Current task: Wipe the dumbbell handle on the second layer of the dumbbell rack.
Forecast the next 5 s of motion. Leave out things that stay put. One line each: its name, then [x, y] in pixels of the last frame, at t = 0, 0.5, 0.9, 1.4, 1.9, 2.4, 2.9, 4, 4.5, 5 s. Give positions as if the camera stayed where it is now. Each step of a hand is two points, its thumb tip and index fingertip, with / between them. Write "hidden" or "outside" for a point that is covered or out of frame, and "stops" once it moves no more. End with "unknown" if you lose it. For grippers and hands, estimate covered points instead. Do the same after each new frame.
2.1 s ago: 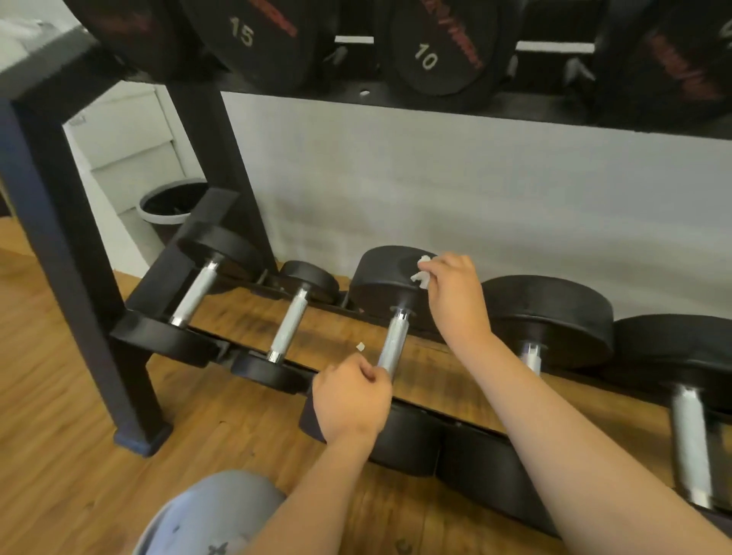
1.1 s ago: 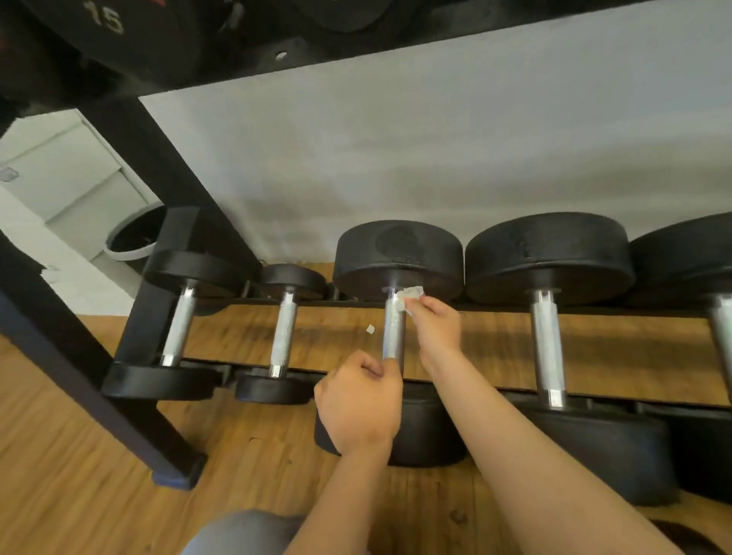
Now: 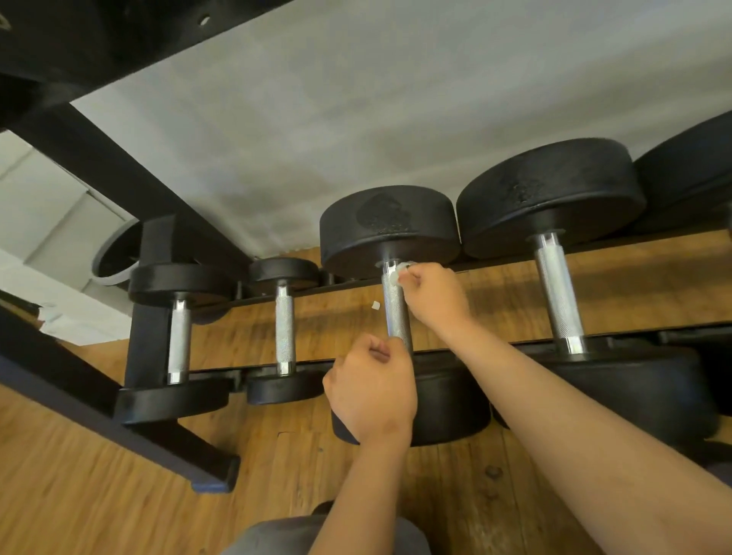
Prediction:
right hand: [406, 268]/[406, 294] [405, 266]/[406, 292] [391, 270]/[400, 288] [397, 266]/[401, 293] [401, 269]/[407, 298] [399, 281]/[404, 298] [404, 271]/[402, 278] [408, 285]/[399, 273] [400, 282]/[396, 287] [403, 276]/[403, 288]

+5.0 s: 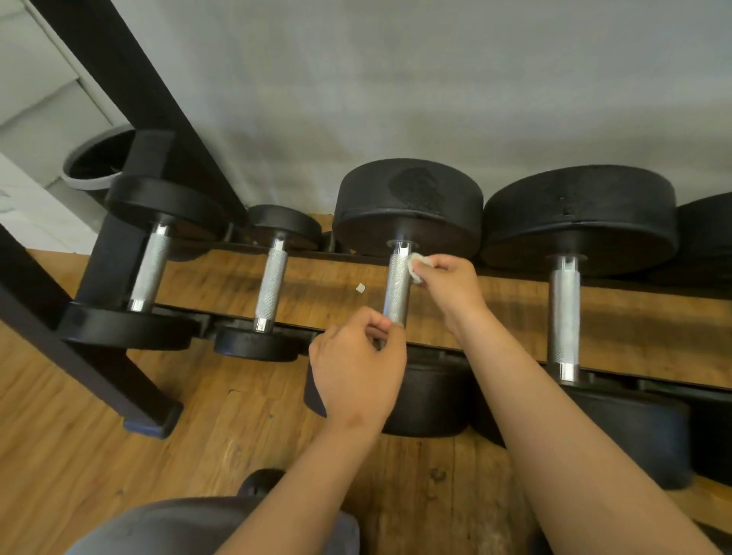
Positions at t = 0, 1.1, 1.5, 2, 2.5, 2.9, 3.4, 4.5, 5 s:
crumpled white wipe: [417, 267] [409, 314] [410, 328] [407, 321] [415, 306] [419, 255] [397, 252] [390, 260] [393, 298]
left hand: [395, 319]/[397, 331] [362, 336]/[362, 350] [361, 334]/[363, 347] [358, 336]/[363, 343] [360, 339]/[367, 348] stops
right hand: [411, 262]/[408, 274] [404, 309]/[406, 319] [409, 327]/[402, 321] [403, 325]/[403, 311] [407, 310]/[408, 298] [415, 255]/[421, 249] [402, 271]/[391, 261] [396, 267]/[385, 246] [403, 302]/[393, 296]

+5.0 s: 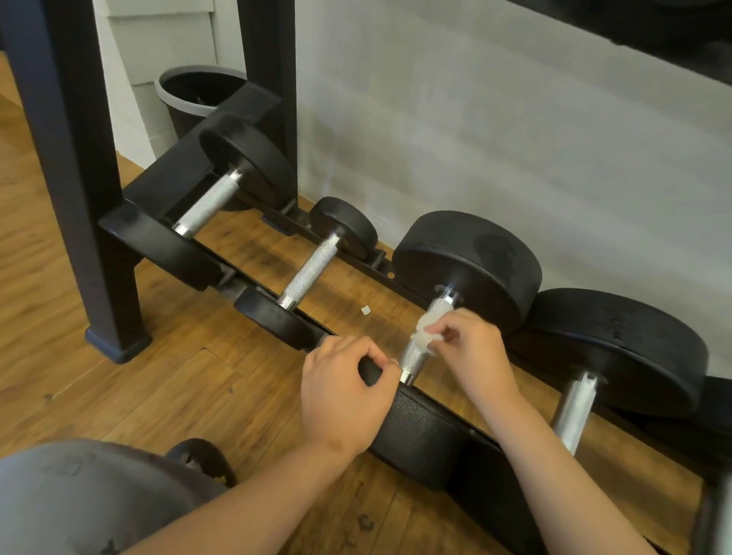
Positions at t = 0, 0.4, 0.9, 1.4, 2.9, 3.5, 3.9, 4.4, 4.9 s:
crumpled white wipe: [423, 336] [410, 364] [407, 349] [443, 301] [396, 347] [391, 351] [390, 357] [399, 351] [407, 332]
left hand: [394, 358]/[389, 371] [400, 359]/[390, 371] [398, 357]/[390, 370] [396, 356]/[391, 369] [382, 359]/[383, 359] [384, 370]/[373, 366] [378, 367]/[386, 365] [380, 369]/[384, 366] [396, 344]/[411, 303]
right hand: [431, 344]/[425, 334] [415, 376]/[413, 372] [404, 370]/[402, 369] [444, 309]/[446, 297] [450, 385]/[428, 401] stops

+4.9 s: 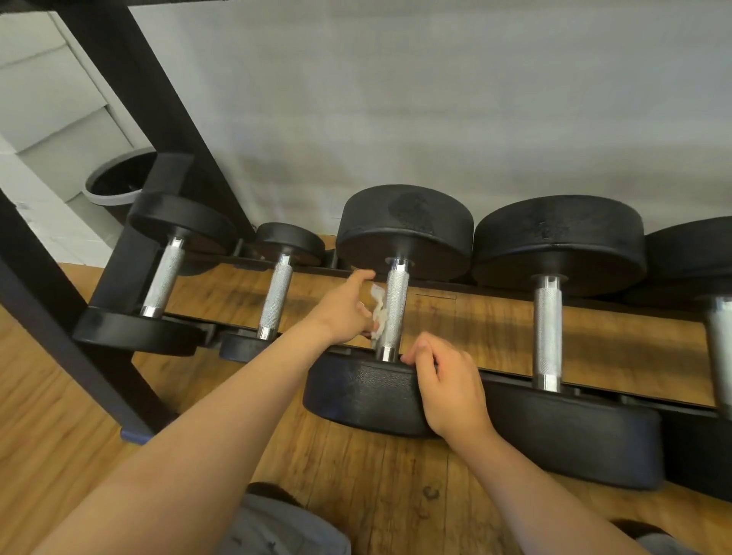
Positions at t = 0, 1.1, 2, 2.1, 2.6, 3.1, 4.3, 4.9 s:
crumpled white wipe: [379, 312] [377, 336] [385, 291] [383, 295] [385, 295] [381, 301] [381, 305] [386, 339]
left hand: [372, 328]/[372, 286] [371, 347]/[370, 345] [375, 289]/[375, 301] [377, 298]/[377, 311] [386, 295]/[386, 305] [384, 298]/[386, 314] [385, 300]/[388, 309] [391, 340]/[372, 333]

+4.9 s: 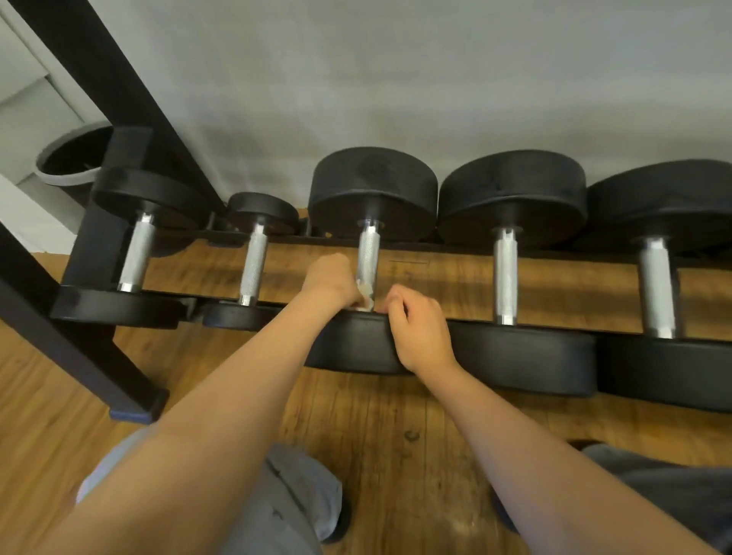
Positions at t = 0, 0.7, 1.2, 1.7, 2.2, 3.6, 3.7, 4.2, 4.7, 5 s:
crumpled white wipe: [363, 298] [469, 287] [466, 193] [549, 178] [580, 182] [465, 244] [463, 248] [501, 245] [485, 242] [492, 256]
left hand: [367, 299]/[349, 293] [459, 294]/[466, 274] [455, 199]/[454, 178] [518, 206]/[549, 169] [553, 202]/[588, 182] [462, 244]/[466, 247] [463, 248]/[463, 245] [494, 239]/[501, 240] [494, 239]/[493, 237] [485, 251]/[493, 259]
right hand: [392, 294]/[385, 317] [531, 341]/[522, 322] [585, 337]/[558, 341] [578, 337]/[553, 335] [581, 339]/[554, 335] [570, 326]/[551, 337] [561, 316]/[539, 332] [571, 315]/[543, 332] [561, 315]/[540, 335] [564, 316]/[541, 335]

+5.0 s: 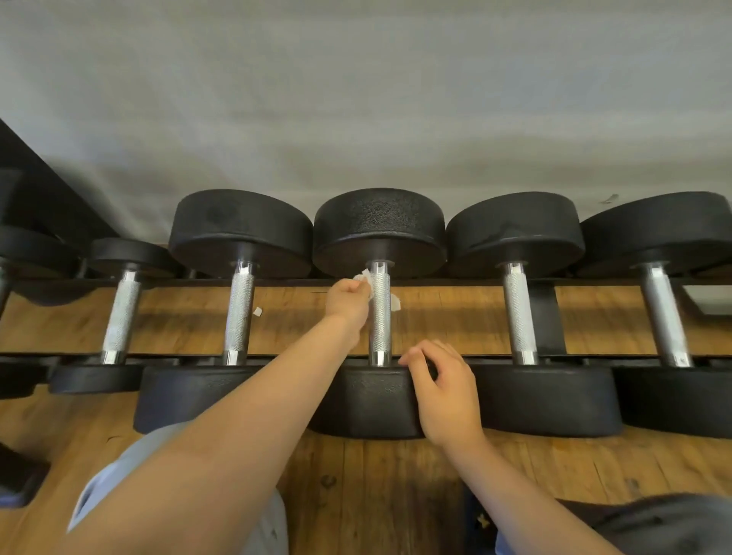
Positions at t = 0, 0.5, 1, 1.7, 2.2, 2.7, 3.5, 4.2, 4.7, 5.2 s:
crumpled white wipe: [371, 287] [365, 291] [371, 291] [370, 293] [372, 297] [372, 295] [369, 329] [371, 341] [371, 343] [362, 323]
left hand: [364, 283]/[370, 291] [366, 285]/[374, 291] [369, 280]/[381, 294] [371, 291]/[379, 308] [371, 288]/[368, 316] [366, 286]/[369, 310] [372, 323]/[364, 342] [377, 341]/[374, 345] [374, 356]/[372, 346] [363, 325]/[370, 322]

